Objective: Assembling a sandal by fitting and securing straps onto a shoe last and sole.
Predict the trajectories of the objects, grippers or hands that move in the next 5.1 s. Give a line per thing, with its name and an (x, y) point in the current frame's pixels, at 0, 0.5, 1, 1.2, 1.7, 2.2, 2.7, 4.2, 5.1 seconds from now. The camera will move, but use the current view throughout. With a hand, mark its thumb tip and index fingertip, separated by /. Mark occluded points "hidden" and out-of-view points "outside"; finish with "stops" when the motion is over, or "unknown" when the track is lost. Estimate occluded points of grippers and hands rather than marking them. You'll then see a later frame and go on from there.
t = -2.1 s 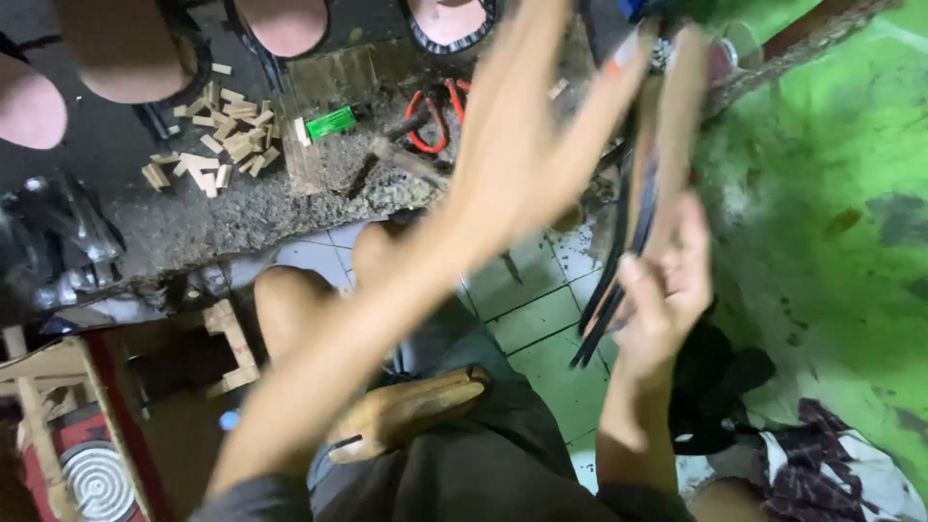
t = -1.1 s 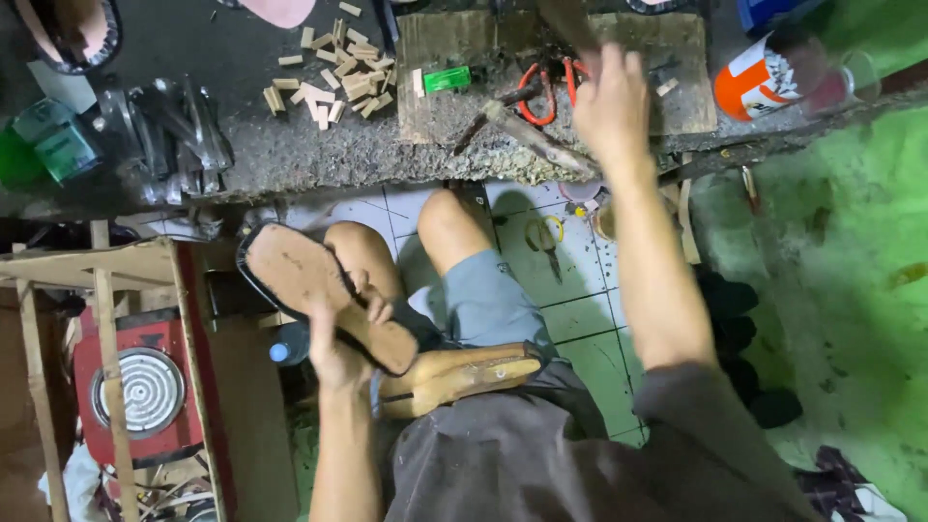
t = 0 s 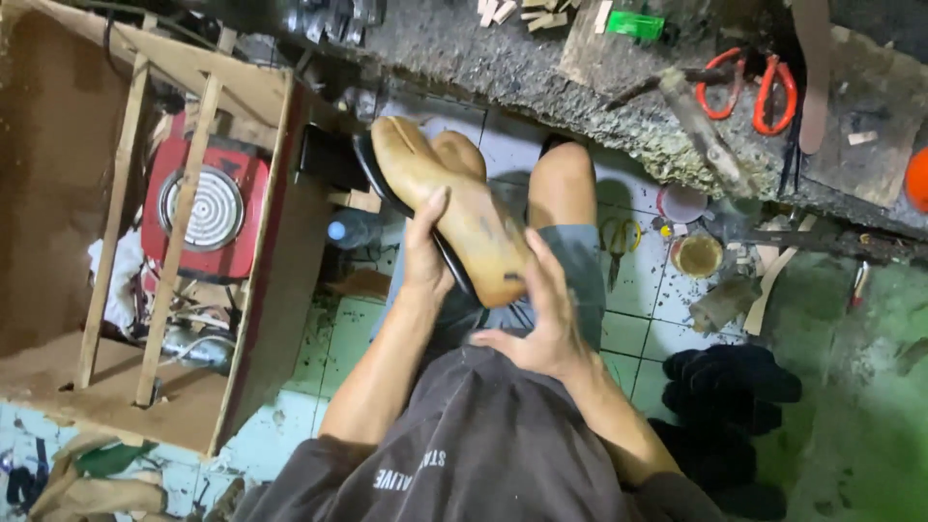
wooden shoe last: (457, 218) (515, 208) (523, 216) (519, 225) (515, 260) (514, 226) (506, 237) (494, 272) (552, 313)
black-edged sandal sole: (406, 215) (495, 233) (505, 247) (511, 259) (525, 294) (491, 311) (529, 307) hidden hidden
pinkish-brown insole strip: (812, 70) (812, 70) (812, 70) (812, 70) (812, 70) (812, 70) (812, 70) (812, 70) (893, 49)
left hand: (452, 192)/(448, 178) (434, 241)/(410, 215) (424, 225)/(411, 203) (525, 263)/(514, 173) (515, 295)/(533, 219) (525, 272)/(495, 206) (525, 305)/(554, 263) (487, 260)/(514, 214) (568, 262)/(536, 234)
right hand: (481, 332)/(534, 228) (585, 226)/(593, 199) (573, 232)/(595, 211) (533, 264)/(556, 238) (568, 235)/(586, 200) (572, 248)/(575, 223) (582, 268)/(550, 275) (576, 361)/(547, 302) (825, 98)/(859, 76)

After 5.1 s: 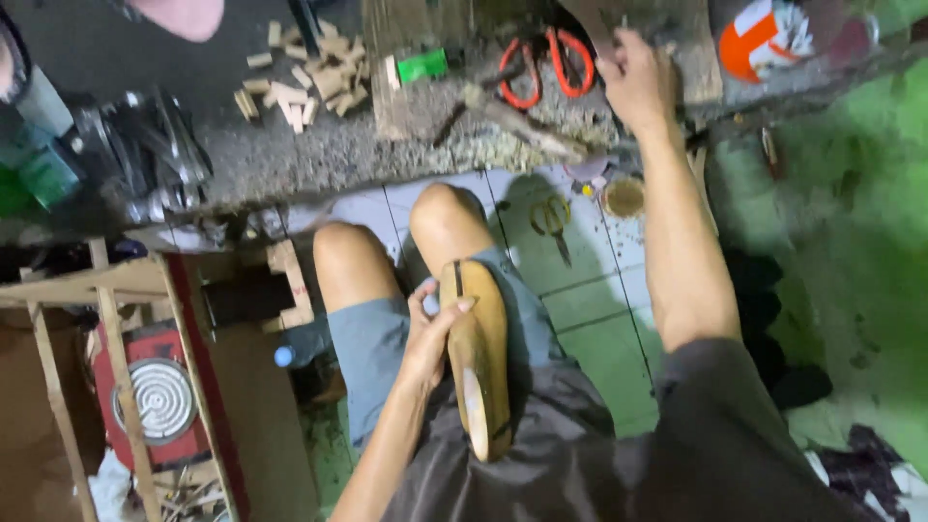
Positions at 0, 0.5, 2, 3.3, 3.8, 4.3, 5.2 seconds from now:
wooden shoe last: (476, 348) (481, 329) (472, 335) (472, 335) (472, 335) (472, 335) (480, 353)
pinkish-brown insole strip: (592, 20) (637, 83) stops
plain black strap: hidden hidden (417, 196) (457, 289) (439, 280) (464, 284) (483, 308)
studded black strap: hidden hidden (428, 202) (560, 115) stops
left hand: (464, 298)/(436, 281) (474, 285)/(439, 270) (433, 222)/(436, 225) (468, 307)/(465, 286) (428, 277)/(435, 268) (439, 280)/(443, 284) (429, 302)/(437, 299)
right hand: (606, 53)/(622, 23) (600, 84)/(611, 45) (450, 242)/(447, 214) (459, 240)/(457, 233) (484, 294)/(475, 281) (510, 280)/(513, 279) (516, 299)/(523, 293)

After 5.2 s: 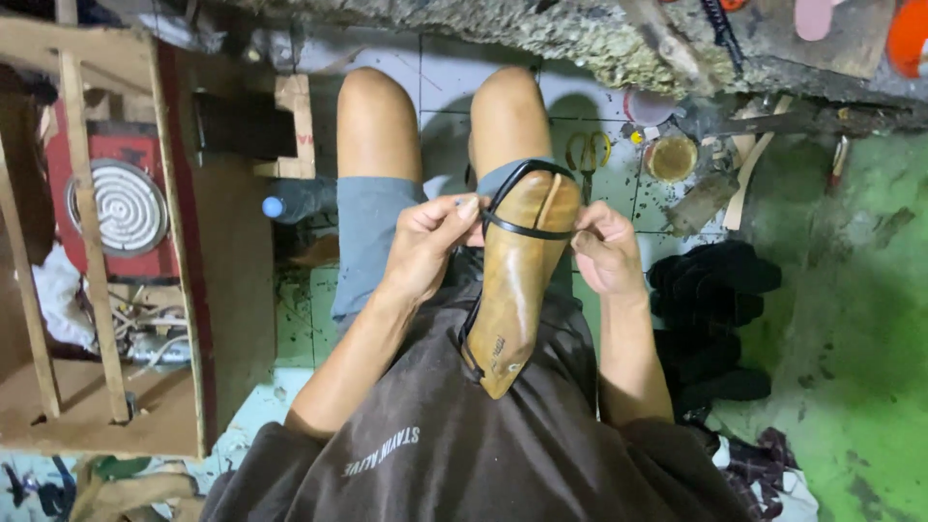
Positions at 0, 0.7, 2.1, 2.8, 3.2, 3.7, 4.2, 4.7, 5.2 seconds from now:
wooden shoe last: (518, 278) (515, 294) (453, 310) (466, 329) (503, 362) (489, 342) (476, 219) (467, 207) (474, 205)
black-edged sandal sole: (500, 191) (500, 205) (435, 229) (430, 258) (462, 289) (475, 253) (459, 169) stops
plain black strap: (528, 231) (528, 251) (449, 274) (457, 303) (488, 338) (463, 317) (519, 192) (514, 192) (519, 185)
wooden-handled hammer: (664, 41) (664, 41) (664, 41) (664, 41) (664, 41) (664, 41) outside (561, 168) (601, 268)
left hand: (474, 204)/(482, 204) (481, 213)/(486, 224) (423, 279)/(418, 190) (437, 323)/(424, 241) (486, 359)/(488, 288) (478, 299)/(468, 195) (482, 208)/(455, 109) (454, 200)/(455, 122) (456, 204)/(456, 121)
right hand: (565, 231)/(573, 227) (574, 243)/(577, 236) (491, 264)/(483, 245) (488, 262)/(473, 264) (508, 312)/(482, 279) (498, 308)/(501, 255) (639, 46)/(658, 1) (549, 188)/(557, 189) (570, 244)/(563, 261)

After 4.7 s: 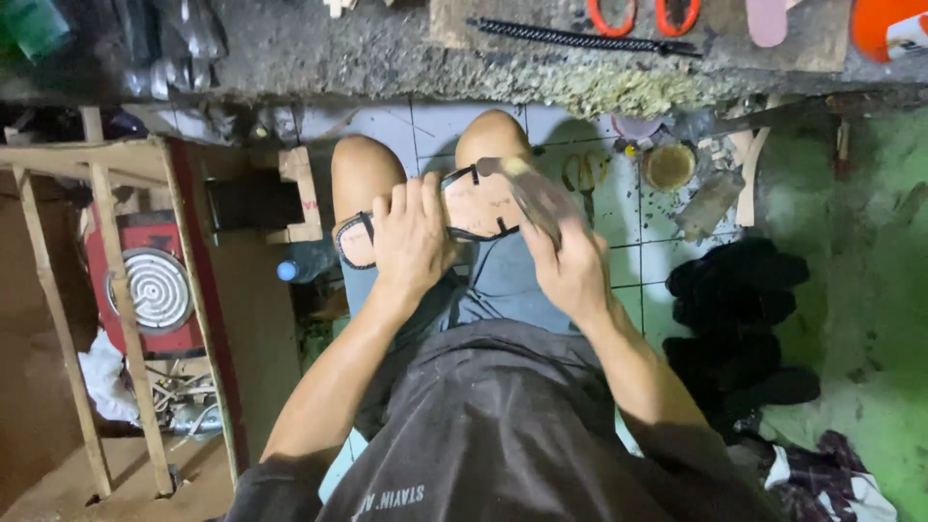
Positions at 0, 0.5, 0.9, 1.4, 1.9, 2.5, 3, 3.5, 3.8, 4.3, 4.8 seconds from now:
wooden shoe last: (455, 246) (458, 243) (462, 238) (401, 199) (411, 229) (489, 291) (511, 294) stops
black-edged sandal sole: (444, 212) (448, 207) (456, 199) (326, 173) hidden hidden hidden hidden hidden hidden hidden
plain black strap: (502, 225) (504, 217) (478, 163) (381, 184) (378, 178) (486, 235) (514, 237) stops
studded black strap: (580, 38) (580, 38) (580, 38) (580, 38) (580, 38) (580, 38) (580, 38) (550, 9) (560, 19) (548, 219) (494, 257)
wooden-handled hammer: (536, 200) (589, 291) (559, 218) (602, 42) (602, 42) (611, 19) outside outside outside hidden hidden
left hand: (447, 238)/(436, 168) (449, 242)/(436, 168) (447, 234)/(443, 151) (444, 222)/(420, 142) (308, 190)/(394, 139) (453, 267)/(504, 254) (494, 265)/(495, 268) (515, 108)/(506, 94) (541, 27)/(520, 71) (494, 181)/(496, 204) (473, 247)/(474, 256)
right hand: (530, 220)/(539, 218) (559, 270)/(555, 286) (552, 238)/(556, 249) (489, 216)/(496, 171) (456, 324)/(467, 252) (612, 67)/(654, 31) outside (555, 35)/(568, 26) (559, 37)/outside outside (544, 272)/(538, 273)

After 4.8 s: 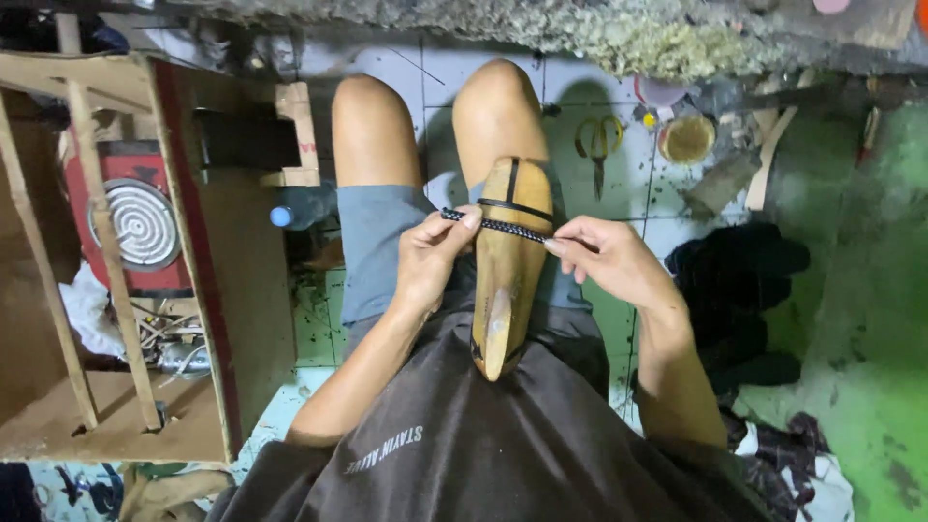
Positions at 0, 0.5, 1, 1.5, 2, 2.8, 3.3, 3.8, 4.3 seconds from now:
wooden shoe last: (509, 267) (511, 268) (520, 295) (515, 310) (506, 316) (481, 301) (467, 301) (497, 160) (463, 159)
black-edged sandal sole: hidden (490, 172) (503, 206) (506, 214) (500, 214) (497, 197) (499, 217) (496, 189) (472, 182)
plain black strap: (515, 207) (519, 208) (536, 245) (533, 266) (512, 282) (490, 251) (470, 247) (527, 145) (510, 143)
studded black strap: (505, 228) (519, 222) (522, 264) (518, 282) (500, 297) (500, 289) (470, 277) (507, 164) (485, 160)
left hand: (482, 215)/(481, 224) (475, 201)/(471, 216) (476, 231)/(482, 229) (479, 234)/(485, 244) (464, 250)/(478, 248) (496, 222)/(491, 210) (472, 224)/(476, 206) (491, 214)/(504, 151) (472, 197)/(486, 156)
right hand: (554, 246)/(547, 247) (556, 221)/(562, 230) (564, 264)/(570, 256) (567, 284)/(578, 272) (543, 291)/(554, 272) (564, 304)/(573, 315) (508, 287)/(501, 288) (507, 184)/(508, 200) (485, 201)/(480, 207)

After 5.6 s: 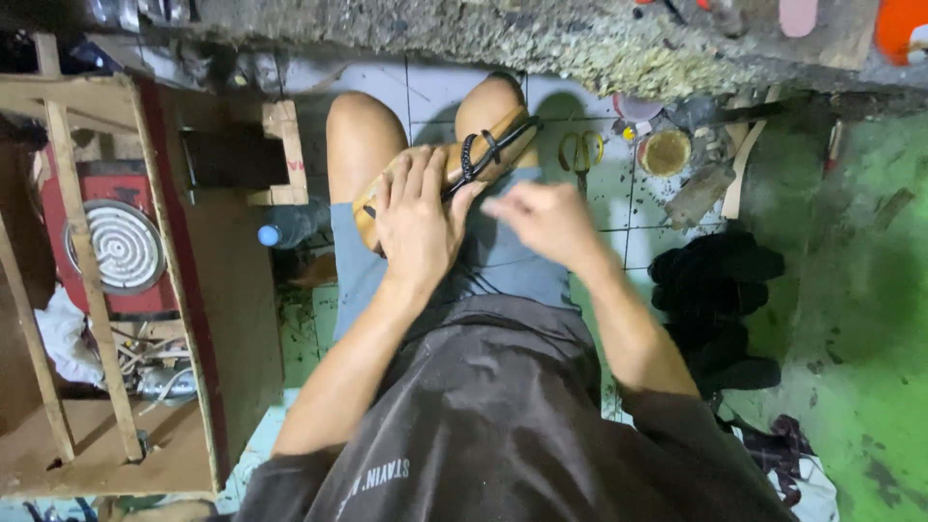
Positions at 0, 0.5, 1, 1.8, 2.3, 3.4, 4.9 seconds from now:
wooden shoe last: (442, 167) (352, 193) (359, 189) (469, 198) (443, 204) hidden (471, 271)
black-edged sandal sole: (471, 171) (471, 170) (472, 173) (483, 204) (468, 214) (458, 214) hidden
plain black strap: (492, 145) (497, 136) (504, 130) (518, 181) (492, 172) (473, 168) (473, 205)
studded black strap: (467, 155) (468, 145) (477, 145) (488, 190) (490, 179) (472, 177) (473, 219)
plain black strap: hidden hidden (549, 82) (511, 125) hidden hidden hidden
wooden-handled hammer: (725, 15) (610, 110) (527, 180) (546, 157) hidden (649, 47) (675, 25)
left hand: (485, 187)/(453, 148) (477, 221)/(441, 148) (476, 216)/(444, 154) (496, 228)/(460, 170) (453, 156)/(453, 131) (429, 137)/(428, 114) (425, 224)/(492, 224)
right hand: (501, 196)/(512, 202) outside (552, 210)/(541, 211) (535, 191)/(561, 181) unknown

